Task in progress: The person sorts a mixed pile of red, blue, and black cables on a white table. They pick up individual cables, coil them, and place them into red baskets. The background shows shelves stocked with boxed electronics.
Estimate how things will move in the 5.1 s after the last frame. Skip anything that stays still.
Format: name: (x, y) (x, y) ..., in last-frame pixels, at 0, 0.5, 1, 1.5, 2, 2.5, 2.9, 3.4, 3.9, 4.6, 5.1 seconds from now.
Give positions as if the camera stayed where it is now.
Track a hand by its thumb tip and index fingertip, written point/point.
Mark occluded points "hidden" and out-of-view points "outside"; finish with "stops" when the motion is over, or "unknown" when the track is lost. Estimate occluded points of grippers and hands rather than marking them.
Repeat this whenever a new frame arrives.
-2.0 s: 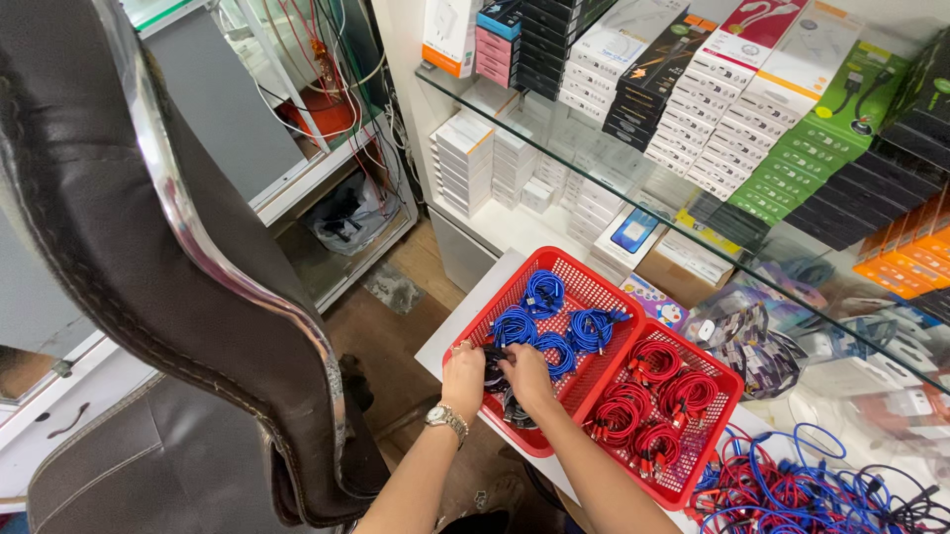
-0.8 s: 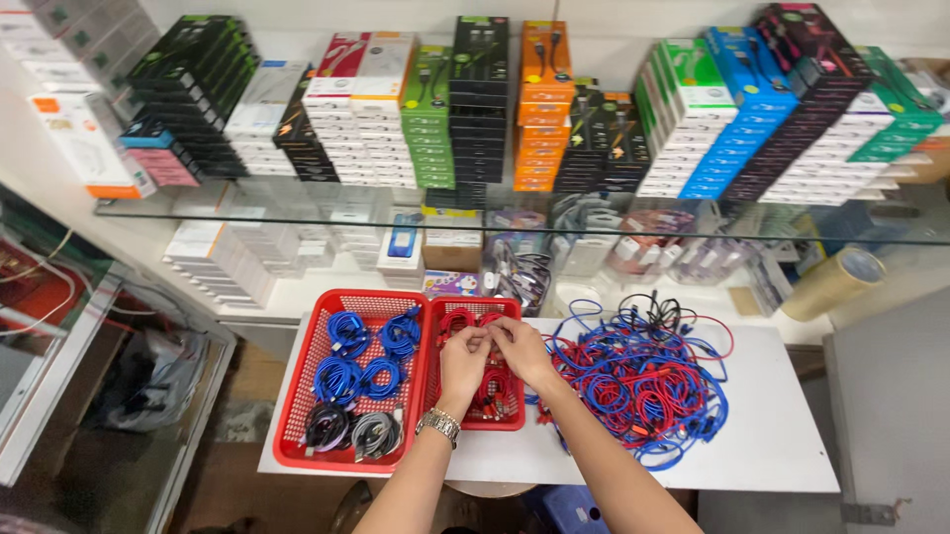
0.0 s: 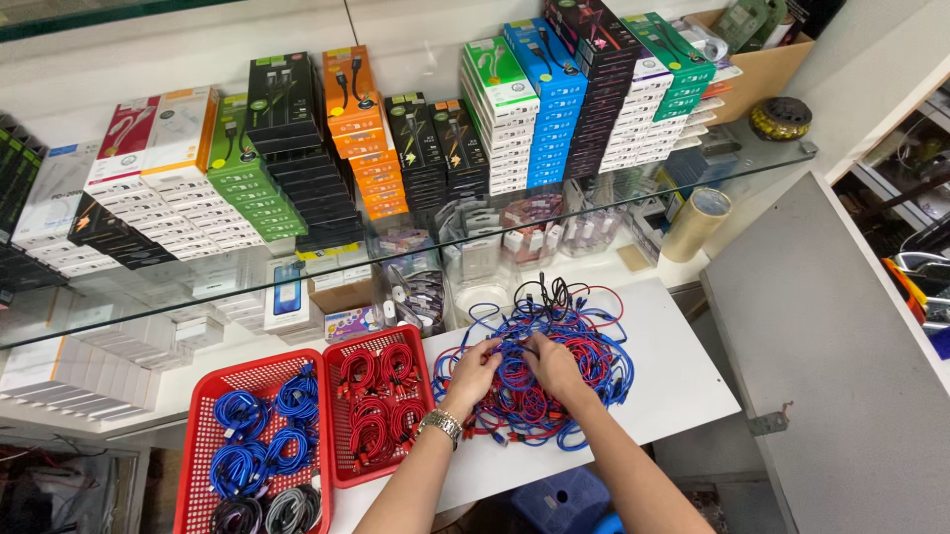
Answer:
blue braided cable: (509, 347) (474, 331) (485, 337) (486, 314) (487, 328) (483, 334) (473, 333) (478, 326) (466, 341) (476, 343) (468, 331)
left hand: (500, 355)/(498, 342) (463, 324)/(472, 321) (471, 324)/(483, 323) (468, 346)/(475, 339) (480, 342)/(480, 342) (472, 337)/(477, 344) (462, 327)/(468, 333) (454, 330)/(453, 331) (462, 330)/(459, 333) (480, 342)/(489, 356) (443, 316)/(462, 330)
right hand: (523, 352)/(528, 343) (604, 288)/(597, 287) (534, 332)/(536, 337) (530, 278)/(521, 281) (503, 336)/(500, 347) (507, 330)/(509, 313) (486, 346)/(480, 350) (539, 337)/(541, 339) (490, 348)/(484, 363) (567, 357)/(560, 316) (565, 326)/(555, 337)

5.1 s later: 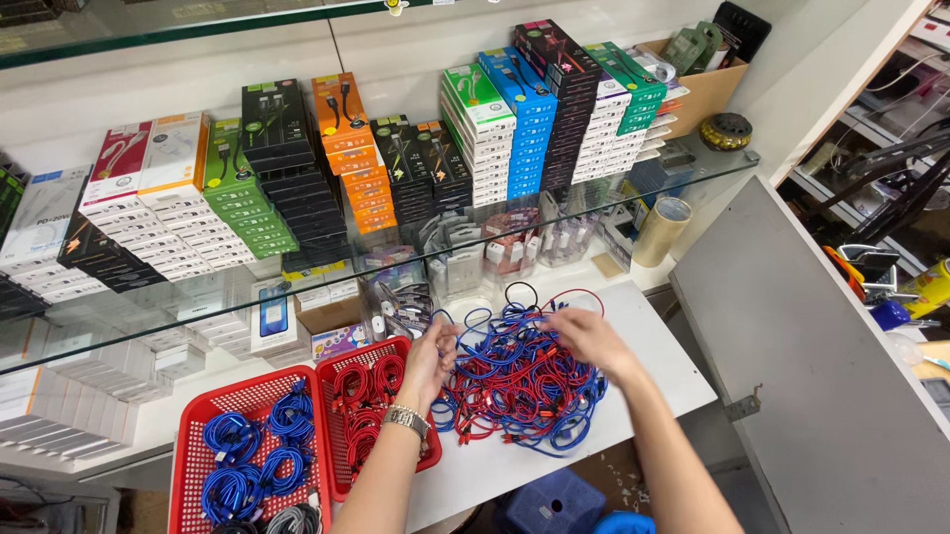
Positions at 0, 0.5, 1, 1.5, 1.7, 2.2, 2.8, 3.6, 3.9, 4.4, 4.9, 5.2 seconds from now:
blue braided cable: (463, 332) (466, 330) (466, 328) (473, 309) (472, 326) (435, 312) (458, 345) (436, 345) (423, 337) (478, 361) (412, 327) (429, 342)
left hand: (438, 319)/(457, 332) (455, 315)/(474, 323) (452, 326)/(452, 321) (433, 326)/(448, 339) (463, 325)/(475, 343) (411, 323)/(425, 333) (452, 353)/(459, 366) (455, 351)/(449, 357) (413, 319)/(432, 327) (471, 352)/(480, 372) (397, 311)/(405, 298) (444, 341)/(446, 356)
right hand: (554, 322)/(546, 333) (558, 302)/(560, 305) (491, 326)/(485, 329) (569, 284)/(570, 265) (487, 333)/(484, 323) (494, 313)/(497, 310) (480, 347)/(479, 344) (478, 382)/(475, 392) (484, 384)/(484, 395) (502, 322)/(498, 321) (449, 392)/(442, 393) (477, 346)/(473, 340)

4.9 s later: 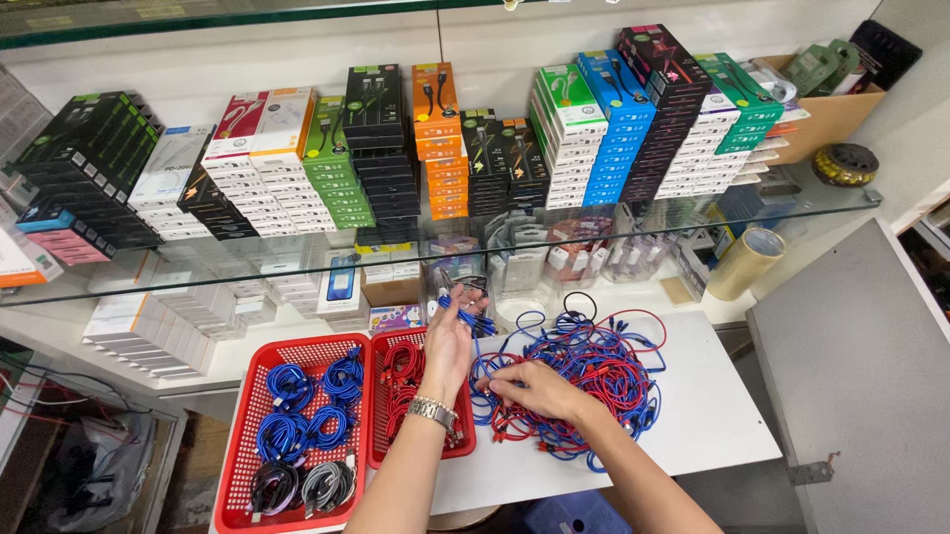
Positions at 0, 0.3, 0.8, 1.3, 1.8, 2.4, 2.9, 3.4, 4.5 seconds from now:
blue braided cable: (468, 316) (481, 333) (479, 317) (458, 297) (512, 350) (516, 364) (496, 340) (490, 331) (535, 348)
left hand: (455, 297)/(465, 287) (495, 335)/(495, 350) (454, 296)/(473, 299) (474, 298)/(466, 276) (505, 333)/(519, 353) (522, 353)/(516, 380) (490, 307)/(505, 315) (499, 322)/(506, 316) (530, 355)/(528, 342)
right hand: (493, 386)/(486, 385) (529, 346)/(525, 340) (558, 340)/(550, 354) (530, 387)/(521, 394) (572, 339)/(574, 337) (540, 353)/(542, 347) (507, 363)/(504, 361) (502, 352)/(511, 333) (532, 347)/(533, 341)

